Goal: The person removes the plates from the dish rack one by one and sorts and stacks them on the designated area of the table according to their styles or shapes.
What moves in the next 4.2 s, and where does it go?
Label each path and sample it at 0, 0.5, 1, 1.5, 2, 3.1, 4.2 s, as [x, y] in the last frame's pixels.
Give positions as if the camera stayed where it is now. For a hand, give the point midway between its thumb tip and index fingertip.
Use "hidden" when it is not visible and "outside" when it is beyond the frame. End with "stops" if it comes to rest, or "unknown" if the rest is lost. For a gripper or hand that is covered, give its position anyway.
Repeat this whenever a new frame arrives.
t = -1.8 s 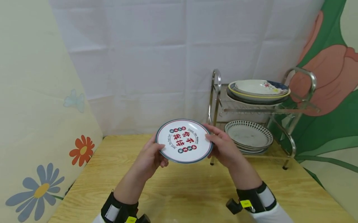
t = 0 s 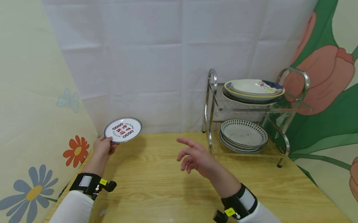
round white plate with red Chinese characters: [123, 130] [116, 140] [116, 144] [116, 146] [118, 147] [117, 149] [113, 149]
left hand: [117, 136] [110, 148] [108, 153] [110, 154] [110, 156] [109, 158] [146, 137]
right hand: [186, 145] [185, 146] [185, 146] [185, 147] [185, 147] [183, 149] [199, 113]

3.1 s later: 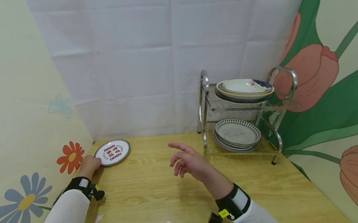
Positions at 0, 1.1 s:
left hand: [104, 163] [141, 139]
right hand: [177, 149] [191, 114]

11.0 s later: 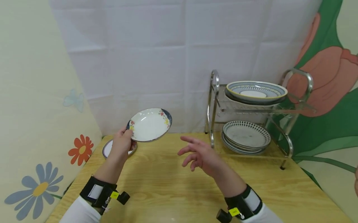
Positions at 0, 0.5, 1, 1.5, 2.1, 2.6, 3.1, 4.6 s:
white floral dish with dark blue ends: [149, 125] [127, 122] [118, 134] [117, 141] [116, 143] stops
left hand: [140, 129] [120, 133] [112, 142] [109, 149] [108, 150] [109, 151] [109, 151] [110, 144]
right hand: [191, 141] [190, 143] [189, 144] [185, 148] [173, 160] [168, 169] [167, 170] [170, 158]

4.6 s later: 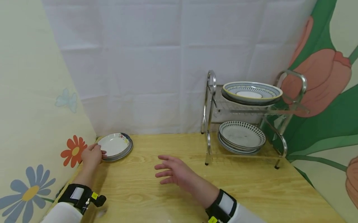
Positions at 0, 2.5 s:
left hand: [104, 145] [208, 135]
right hand: [167, 159] [282, 90]

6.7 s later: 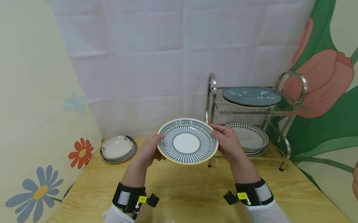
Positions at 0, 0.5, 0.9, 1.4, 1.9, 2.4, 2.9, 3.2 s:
blue-striped plate with yellow rim: [187, 141] [185, 141] [183, 135] [173, 130] [149, 125] [130, 128] [123, 138] [122, 140]
left hand: [174, 132] [171, 133] [167, 129] [158, 125] [135, 126] [120, 133] [114, 144] [114, 147]
right hand: [216, 127] [215, 128] [215, 126] [207, 127] [186, 137] [168, 148] [162, 155] [158, 160]

